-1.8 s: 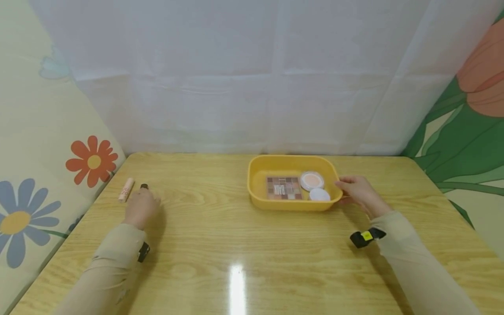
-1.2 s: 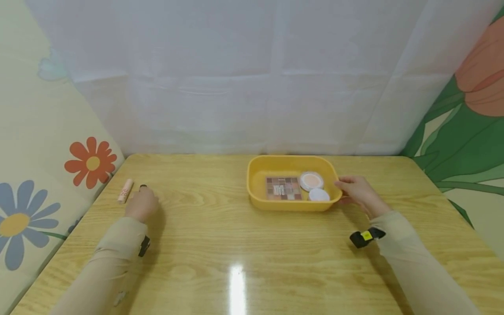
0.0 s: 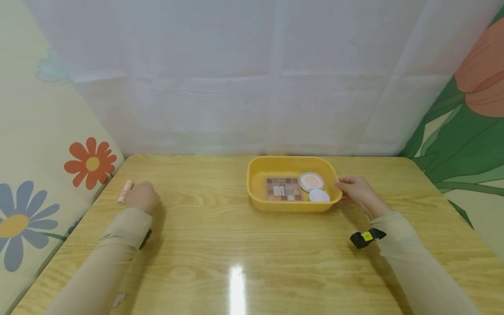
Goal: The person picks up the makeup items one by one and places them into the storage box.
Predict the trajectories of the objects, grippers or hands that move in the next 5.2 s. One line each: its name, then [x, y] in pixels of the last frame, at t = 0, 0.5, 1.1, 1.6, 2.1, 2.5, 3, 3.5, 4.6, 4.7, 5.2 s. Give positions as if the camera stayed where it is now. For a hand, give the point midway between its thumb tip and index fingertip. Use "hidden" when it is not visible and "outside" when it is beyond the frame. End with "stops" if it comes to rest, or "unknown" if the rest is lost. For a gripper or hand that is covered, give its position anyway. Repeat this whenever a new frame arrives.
black lipstick tube: hidden hidden [156, 189] [163, 191] [169, 194] [172, 196] [179, 196] [186, 198] [203, 198] [206, 200] [217, 201]
left hand: [150, 198] [151, 197] [156, 199] [165, 200] [172, 197] [175, 200] [181, 200] [187, 200] [205, 201] [208, 202] [221, 204]

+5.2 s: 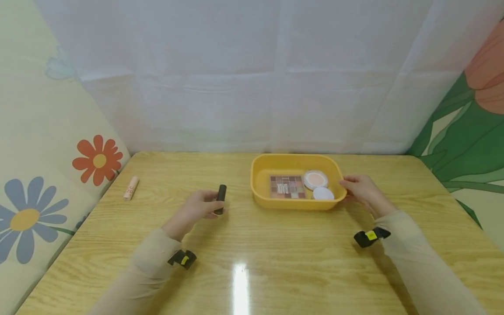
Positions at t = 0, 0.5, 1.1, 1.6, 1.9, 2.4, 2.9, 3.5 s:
black lipstick tube: [220, 199] [233, 197] [248, 188] [257, 179] [259, 173] [265, 167] [274, 166] [283, 168]
left hand: [224, 201] [237, 199] [252, 191] [261, 184] [261, 178] [266, 169] [273, 170] [281, 168]

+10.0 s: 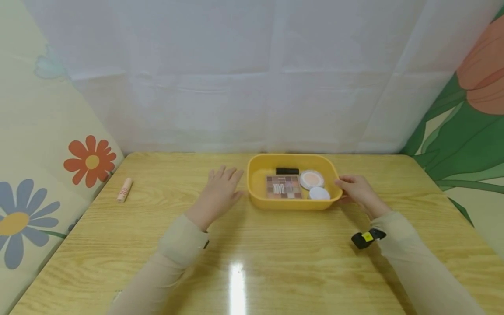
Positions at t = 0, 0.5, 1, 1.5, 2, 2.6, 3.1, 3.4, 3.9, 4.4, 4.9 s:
left hand: [244, 182] [235, 183] [225, 185] [219, 183] [208, 186] [195, 189] [187, 190] [181, 190] [171, 190] [160, 193] [151, 194]

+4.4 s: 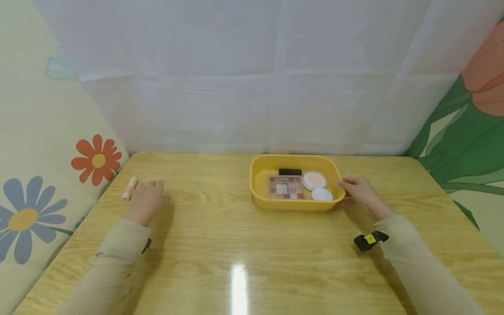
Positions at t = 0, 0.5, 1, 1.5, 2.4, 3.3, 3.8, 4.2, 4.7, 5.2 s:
pale pink makeup tube: [130, 188] [130, 188] [130, 188] [130, 188] hidden [145, 185] [151, 188] [157, 189] [171, 193] [184, 195]
left hand: [164, 192] [155, 193] [145, 191] [137, 193] [134, 190] [143, 192] [145, 197] [152, 197] [166, 200] [180, 204]

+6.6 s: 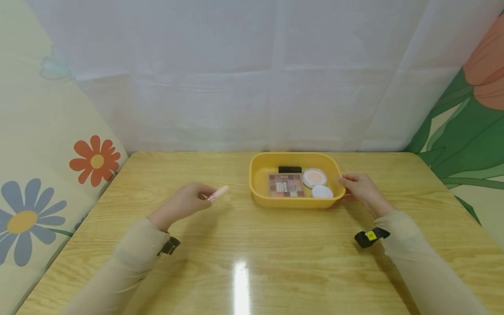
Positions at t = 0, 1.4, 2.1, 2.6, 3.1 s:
pale pink makeup tube: [218, 193] [253, 179] [267, 175] [270, 172] hidden
left hand: [215, 198] [253, 184] [260, 179] [270, 172] [273, 170]

